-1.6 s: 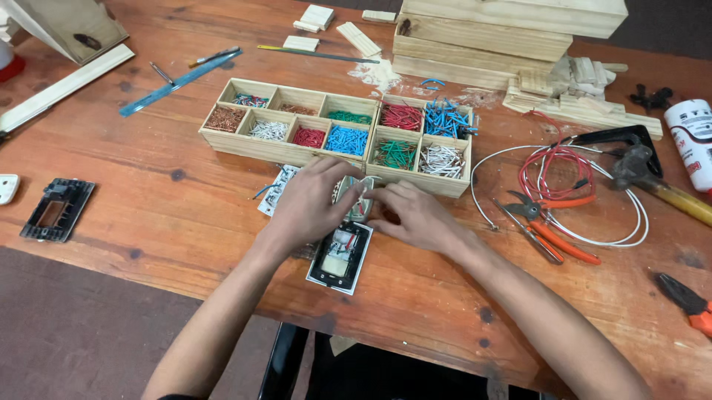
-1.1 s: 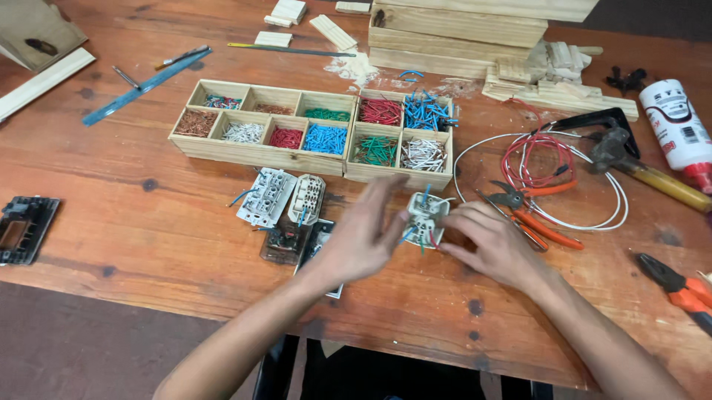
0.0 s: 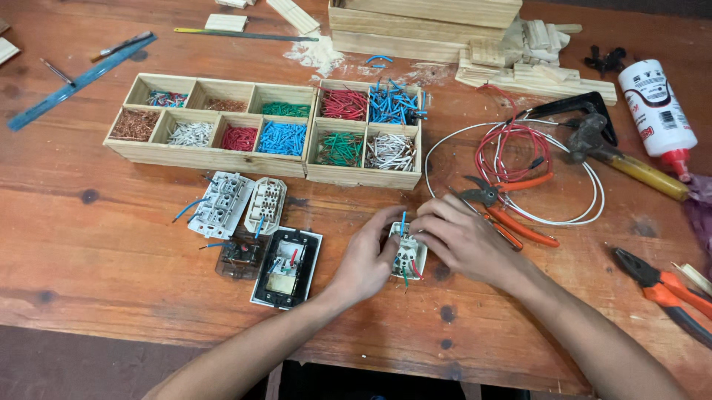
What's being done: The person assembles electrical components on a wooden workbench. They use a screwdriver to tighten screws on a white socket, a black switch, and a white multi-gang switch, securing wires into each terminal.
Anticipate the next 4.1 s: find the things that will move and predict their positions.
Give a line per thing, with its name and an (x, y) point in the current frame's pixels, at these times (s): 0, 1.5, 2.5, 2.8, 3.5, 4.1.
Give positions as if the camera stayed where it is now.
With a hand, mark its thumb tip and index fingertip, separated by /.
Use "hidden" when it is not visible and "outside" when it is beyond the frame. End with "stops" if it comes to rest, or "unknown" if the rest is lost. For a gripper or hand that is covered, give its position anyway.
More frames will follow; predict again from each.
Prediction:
short blue wire: (403, 221) (399, 222) (398, 222) (398, 222) (388, 231) (402, 223)
left hand: (396, 238)/(406, 204) (391, 238)/(400, 208) (391, 236)/(392, 209) (388, 237)/(393, 209) stops
right hand: (418, 237)/(415, 233) (427, 212)/(423, 212) (388, 157)/(383, 147) (406, 179)/(399, 168) (398, 241)/(394, 233) (400, 238)/(400, 237)

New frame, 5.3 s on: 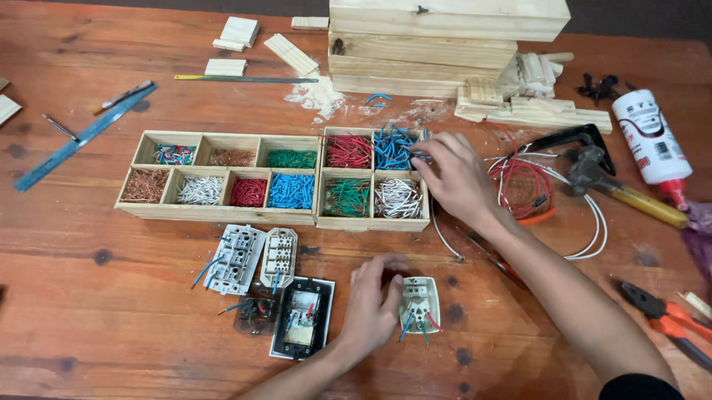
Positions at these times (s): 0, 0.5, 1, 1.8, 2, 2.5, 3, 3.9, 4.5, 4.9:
white socket box: (419, 304) (423, 308) (420, 311) (414, 291) (416, 291) (419, 293) stops
orange-handled screwdriver: (489, 251) (489, 251) (489, 251) (489, 251) (489, 251) (489, 251) (489, 251) (495, 260) (498, 266) (468, 273)
short red wire: (432, 321) (437, 325) (432, 329) (427, 308) (429, 306) (431, 312) (426, 307) (433, 306) (440, 311) (435, 313)
short blue wire: (407, 324) (410, 330) (406, 330) (401, 310) (404, 311) (406, 311) (402, 311) (406, 317) (411, 320) (405, 314)
left hand: (400, 280)/(407, 265) (398, 284)/(407, 262) (402, 283)/(415, 271) (393, 275)/(406, 257) (397, 278)/(407, 258) (383, 319)/(413, 262) (416, 327)/(417, 261) (424, 327)/(410, 262) (432, 338)/(414, 269) (425, 334)/(409, 258)
right hand: (413, 163)/(413, 152) (448, 273)/(437, 259) (426, 358)/(424, 280) (425, 328)/(423, 261) (425, 327)/(428, 263) (434, 324)/(433, 311) (432, 316)/(433, 313) (475, 260)/(474, 240) (501, 285)/(512, 269) (477, 264)/(488, 247)

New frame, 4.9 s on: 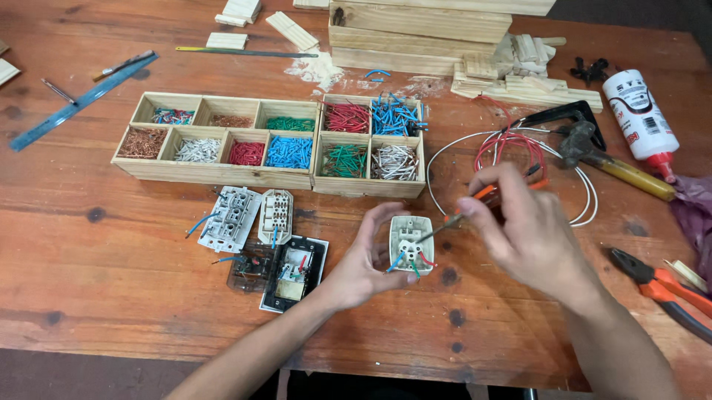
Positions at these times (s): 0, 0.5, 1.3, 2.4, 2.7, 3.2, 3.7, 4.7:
orange-handled screwdriver: (458, 216) (449, 222) (435, 223) (428, 220) (423, 225) (425, 226) (426, 221) (427, 220)
right hand: (467, 203)/(477, 188) (450, 218)/(460, 200) (432, 219)/(446, 201) (419, 225)/(432, 207) (428, 219)/(422, 200) (428, 223)/(428, 206) (432, 215)/(432, 202) (421, 213)/(428, 201)

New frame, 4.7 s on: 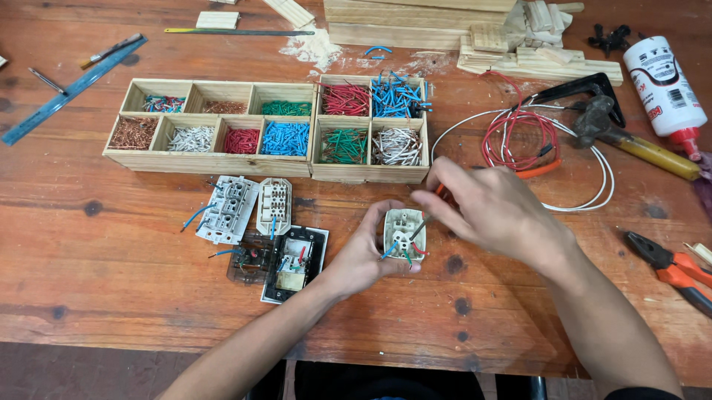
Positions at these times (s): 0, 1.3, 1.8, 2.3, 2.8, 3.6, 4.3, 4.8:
short red wire: (419, 250) (418, 250) (419, 249) (419, 250) (419, 250) (416, 241) (426, 249) (405, 218)
right hand: (424, 202)/(432, 188) (427, 210)/(426, 193) (421, 210)/(418, 188) (424, 206)/(431, 190) (429, 204)/(424, 186) (428, 249)/(425, 237) (441, 253)/(433, 249) (419, 222)/(409, 211)

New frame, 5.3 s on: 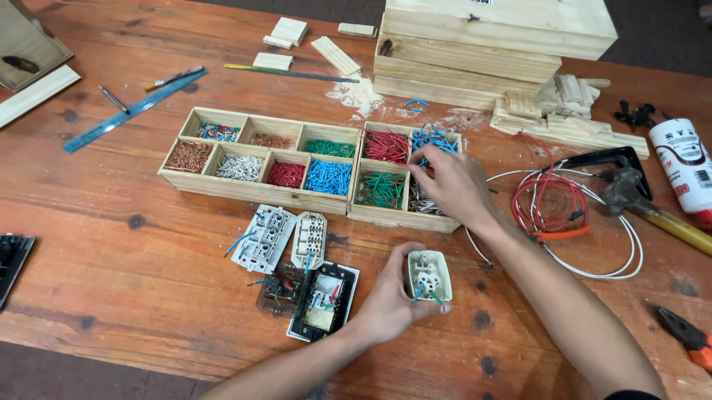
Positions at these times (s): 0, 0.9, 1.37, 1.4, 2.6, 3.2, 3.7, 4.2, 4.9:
orange-handled screwdriver: hidden (466, 247) (449, 250) (449, 250) (448, 248) (447, 251) (450, 247) (443, 262) (448, 260)
right hand: (412, 168)/(413, 164) (458, 230)/(472, 219) (441, 231)/(453, 223) (441, 231)/(452, 223) (439, 248)/(456, 237) (441, 253)/(441, 239) (439, 247)/(453, 230) (444, 251)/(458, 241) (449, 263)/(452, 252)

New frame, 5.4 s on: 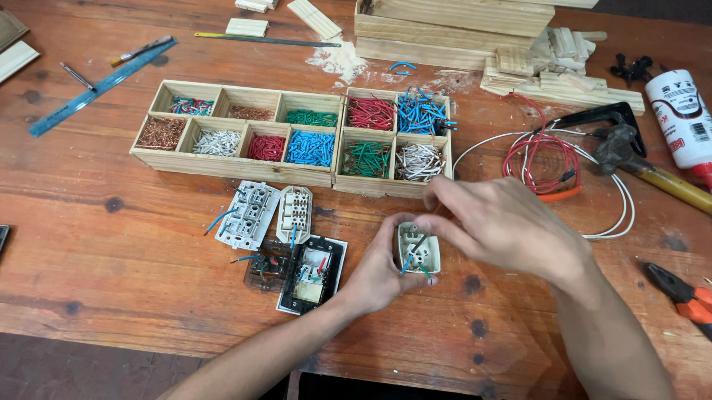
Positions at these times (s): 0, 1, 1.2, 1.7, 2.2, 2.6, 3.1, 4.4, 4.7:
orange-handled screwdriver: (424, 236) (434, 232) (439, 219) (455, 228) (470, 257) (462, 240) stops
short blue wire: (406, 264) (407, 264) (407, 264) (407, 265) (408, 263) (408, 264) hidden (430, 130) hidden
left hand: (437, 282)/(415, 221) (438, 282)/(416, 221) (438, 282)/(416, 221) (438, 283)/(418, 221) (437, 284)/(416, 221) (431, 282)/(415, 220) (421, 283)/(416, 221) (432, 278)/(413, 219) (432, 278)/(412, 220)
right hand: (427, 221)/(440, 209) (435, 223)/(434, 211) (424, 226)/(434, 205) (442, 235)/(445, 216) (470, 285)/(461, 269) (448, 285)/(439, 267) (409, 285)/(408, 282) (434, 132)/(435, 128) (442, 141)/(442, 135)

